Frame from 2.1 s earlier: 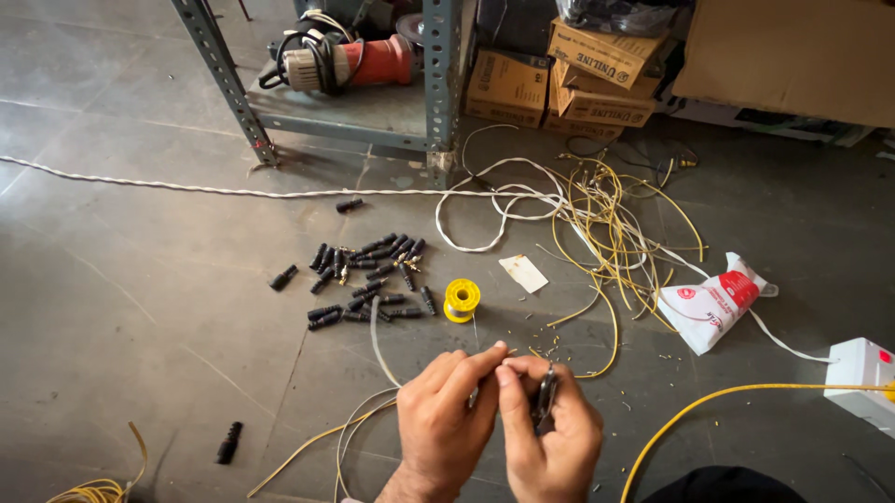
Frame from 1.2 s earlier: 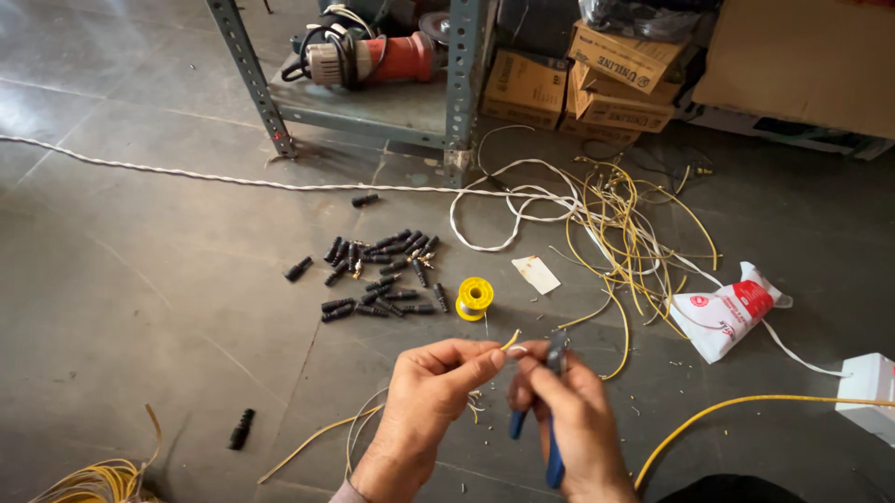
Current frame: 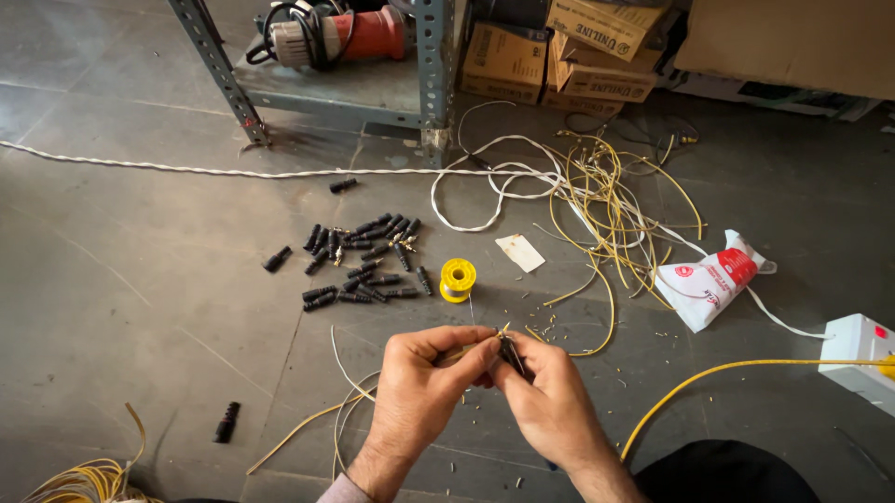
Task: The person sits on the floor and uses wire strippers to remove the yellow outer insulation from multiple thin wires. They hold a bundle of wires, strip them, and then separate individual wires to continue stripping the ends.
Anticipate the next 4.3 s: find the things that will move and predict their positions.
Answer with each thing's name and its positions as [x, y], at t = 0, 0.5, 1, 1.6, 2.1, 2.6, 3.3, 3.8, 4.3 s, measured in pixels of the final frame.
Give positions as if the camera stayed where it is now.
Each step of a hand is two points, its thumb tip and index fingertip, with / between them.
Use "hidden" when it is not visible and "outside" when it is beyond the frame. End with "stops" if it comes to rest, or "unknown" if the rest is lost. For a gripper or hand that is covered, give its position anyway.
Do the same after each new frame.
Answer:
blue-handled wire stripper: [515, 363] [511, 370] [509, 364] [510, 362] [510, 363] [511, 362] [508, 376] [487, 405] [621, 347]
short yellow and grey wire: [459, 354] [453, 350] [463, 347] [459, 345] [460, 349] [460, 347] [443, 348] [445, 386] [588, 299]
left hand: [490, 345]/[495, 338] [480, 331]/[485, 329] [492, 340]/[485, 329] [486, 335]/[488, 325] [489, 338]/[489, 329] [489, 338]/[487, 328] [461, 327]/[458, 320] [432, 321]/[438, 317] [426, 311]/[405, 289]
right hand: [488, 356]/[474, 356] [485, 357]/[473, 363] [492, 355]/[486, 366] [484, 352]/[472, 353] [485, 350]/[471, 348] [487, 351]/[477, 358] [489, 359]/[470, 349] [465, 399]/[457, 411] [595, 340]/[612, 352]

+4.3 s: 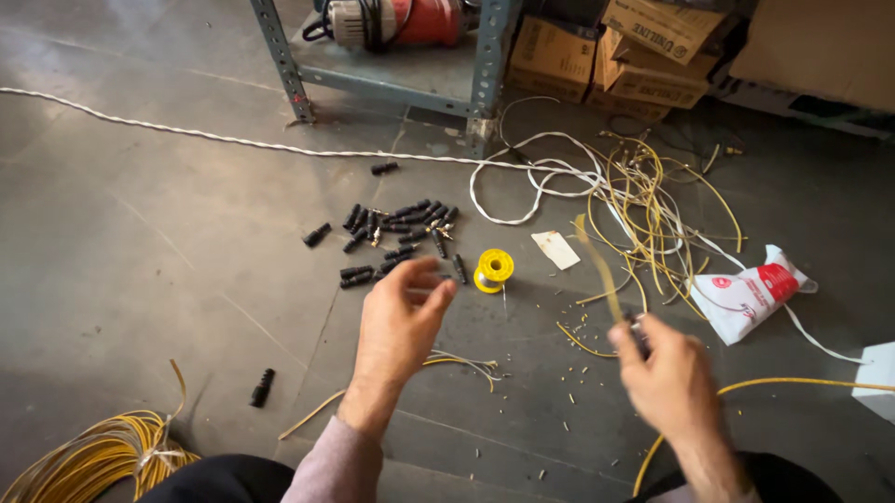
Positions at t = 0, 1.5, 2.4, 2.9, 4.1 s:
blue-handled wire stripper: [639, 340] [491, 365] [505, 366] [556, 365] [551, 356]
short yellow and grey wire: [610, 291] [585, 340] stops
short yellow and grey wire: hidden [406, 361] [466, 365] [488, 354] [498, 333]
left hand: [453, 289]/[432, 267] [477, 374]/[485, 362] [474, 298]/[476, 304] [530, 363]/[527, 351] [533, 330]/[535, 321]
right hand: [613, 331]/[628, 344] [484, 371]/[490, 366] [485, 369]/[490, 380] [538, 374]/[544, 376] [530, 336]/[516, 344]

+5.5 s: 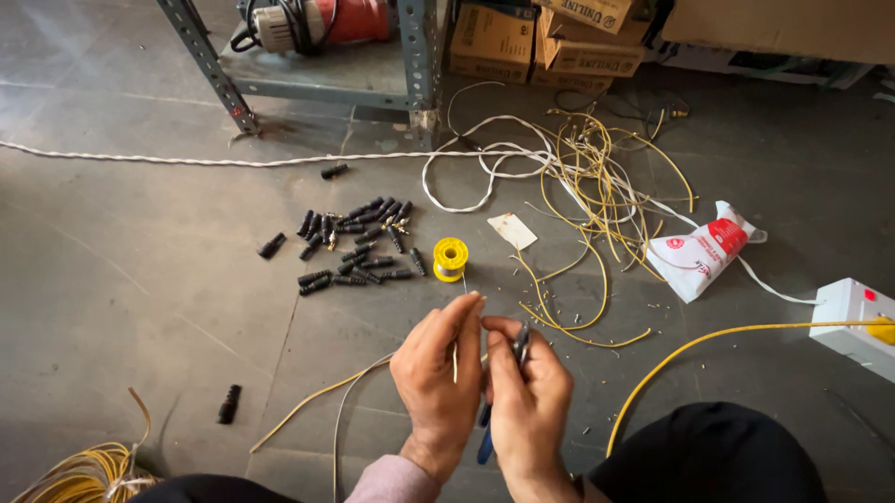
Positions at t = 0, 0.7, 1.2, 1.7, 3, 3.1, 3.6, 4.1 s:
blue-handled wire stripper: [516, 358] [546, 352] [555, 325] [576, 333] [530, 326] [534, 326] [514, 340] [513, 342]
short yellow and grey wire: [456, 349] [480, 331] [479, 356] [459, 347] [449, 316] [448, 315] [459, 324] [465, 331]
left hand: [475, 313]/[473, 297] [505, 333]/[491, 289] [486, 328]/[499, 334] [493, 325]/[499, 320] [478, 309]/[476, 296] [475, 308]/[472, 297] [486, 314]/[484, 301] [495, 319]/[493, 305]
right hand: [494, 338]/[485, 328] [509, 330]/[512, 318] [526, 315]/[517, 313] [562, 299]/[553, 303] [517, 356]/[511, 314] [518, 351]/[514, 320] [512, 363]/[491, 320] [506, 360]/[493, 314]

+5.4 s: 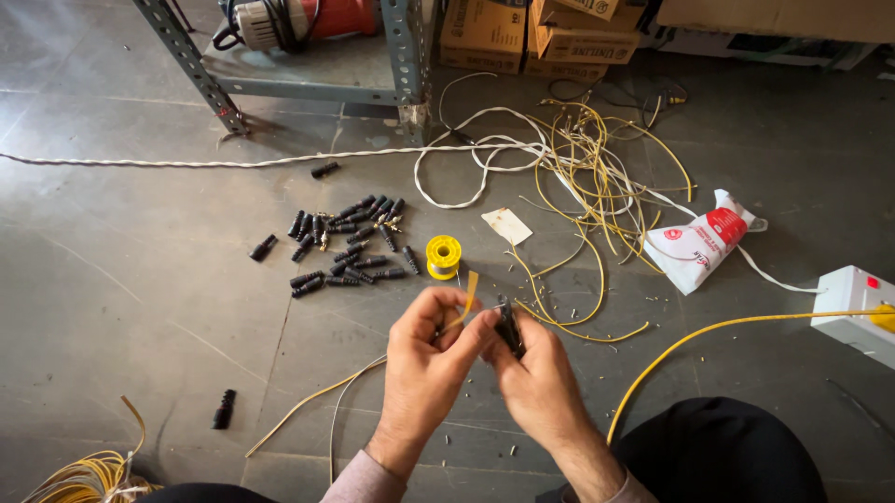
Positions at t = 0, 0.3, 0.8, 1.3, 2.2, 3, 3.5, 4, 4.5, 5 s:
blue-handled wire stripper: [510, 334] [508, 333] [497, 346] [506, 339] [502, 344] [507, 347] [642, 283] [579, 310] [503, 336] [500, 338]
short yellow and grey wire: [447, 328] [451, 331] [440, 322] [452, 331] [458, 338] [425, 301] [589, 310] stops
short yellow and grey wire: [333, 421] [333, 421] [333, 421] [333, 421] [333, 421] [333, 421] [339, 408] [344, 397] [429, 347] [418, 392]
left hand: [482, 315]/[479, 303] [488, 321]/[487, 303] [464, 308]/[464, 293] [487, 319]/[486, 302] [484, 315]/[480, 296] [431, 290]/[434, 277] [420, 305]/[413, 288] [445, 360]/[443, 354] [459, 336]/[456, 331] [452, 316]/[458, 321]
right hand: [486, 329]/[480, 328] [484, 332]/[478, 339] [470, 340]/[466, 324] [482, 334]/[479, 322] [482, 341]/[470, 335] [484, 363]/[482, 358] [614, 288]/[621, 264] [551, 311]/[548, 296] [472, 344]/[477, 330] [469, 343]/[474, 348]

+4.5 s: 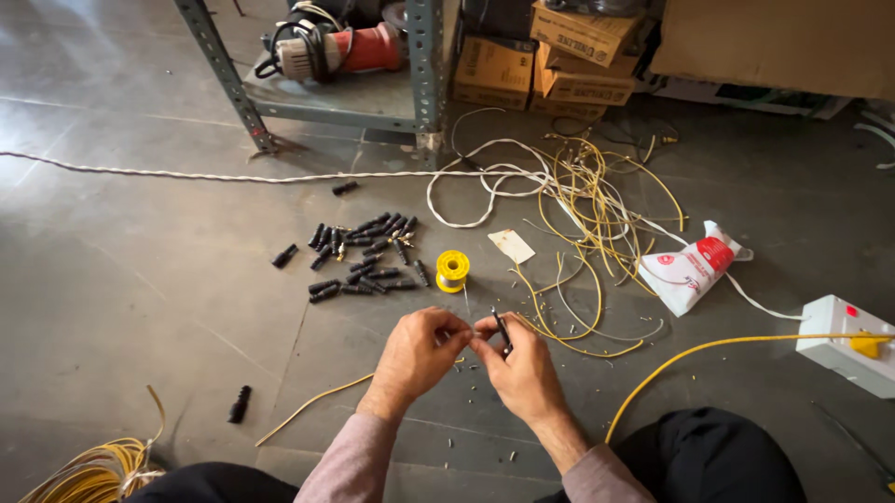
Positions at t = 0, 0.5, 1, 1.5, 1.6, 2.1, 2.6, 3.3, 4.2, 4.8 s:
blue-handled wire stripper: [503, 337] [502, 336] [514, 334] [521, 339] [512, 347] [512, 345] [512, 346] [517, 344] [557, 358] [561, 342]
short yellow and grey wire: [436, 342] [426, 381] [440, 347] [442, 307] [443, 308] [447, 323] [451, 327] [470, 345] [461, 330] [480, 347]
left hand: [463, 336]/[461, 332] [458, 316]/[463, 322] [474, 328]/[471, 325] [472, 309]/[470, 305] [477, 306]/[480, 303] [484, 313]/[489, 307] [487, 319]/[491, 311] [490, 312]/[491, 293] [497, 320]/[484, 288] [482, 339]/[486, 350]
right hand: [475, 343]/[480, 330] [474, 340]/[478, 344] [481, 338]/[484, 339] [498, 347]/[491, 333] [491, 365]/[480, 342] [490, 365]/[478, 339] [495, 363]/[476, 346] [500, 355]/[494, 342] [517, 348]/[515, 341] [531, 330]/[530, 326]

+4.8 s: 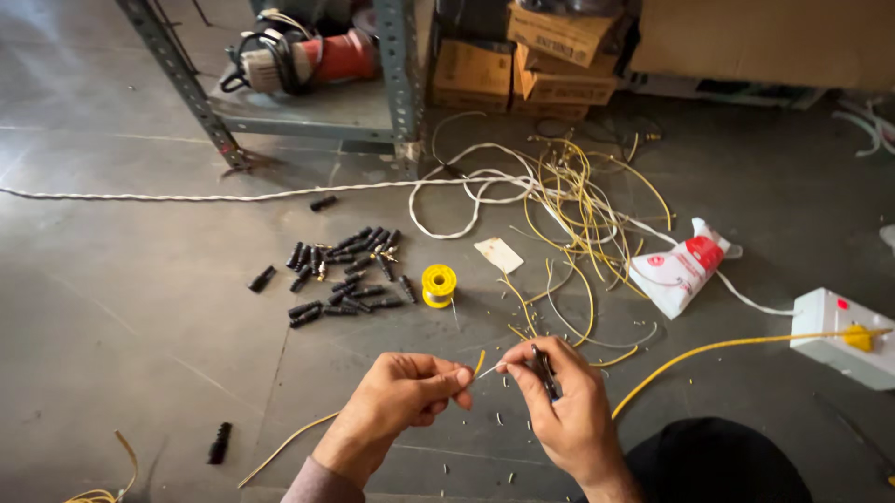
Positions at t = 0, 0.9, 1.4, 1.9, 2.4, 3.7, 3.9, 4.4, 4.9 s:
blue-handled wire stripper: [547, 376] [559, 372] [551, 374] [495, 391] [495, 382] [493, 385] [492, 382] [491, 394] [483, 385]
short yellow and grey wire: [461, 384] [466, 381] [454, 383] [441, 363] [455, 370] [445, 364] [448, 360] [454, 378] [443, 365]
left hand: [463, 374]/[469, 384] [490, 381]/[490, 381] [489, 378]/[482, 380] [472, 359]/[472, 352] [480, 369]/[477, 363] [464, 350]/[471, 350] [475, 360]/[474, 353] [465, 359]/[462, 349] [469, 358]/[469, 348]
right hand: [515, 364]/[513, 359] [517, 368]/[521, 364] [510, 367]/[513, 364] [478, 406]/[465, 383] [486, 399]/[473, 377] [465, 379]/[456, 370] [465, 375]/[460, 379] [476, 376]/[463, 368] [460, 374]/[455, 382]

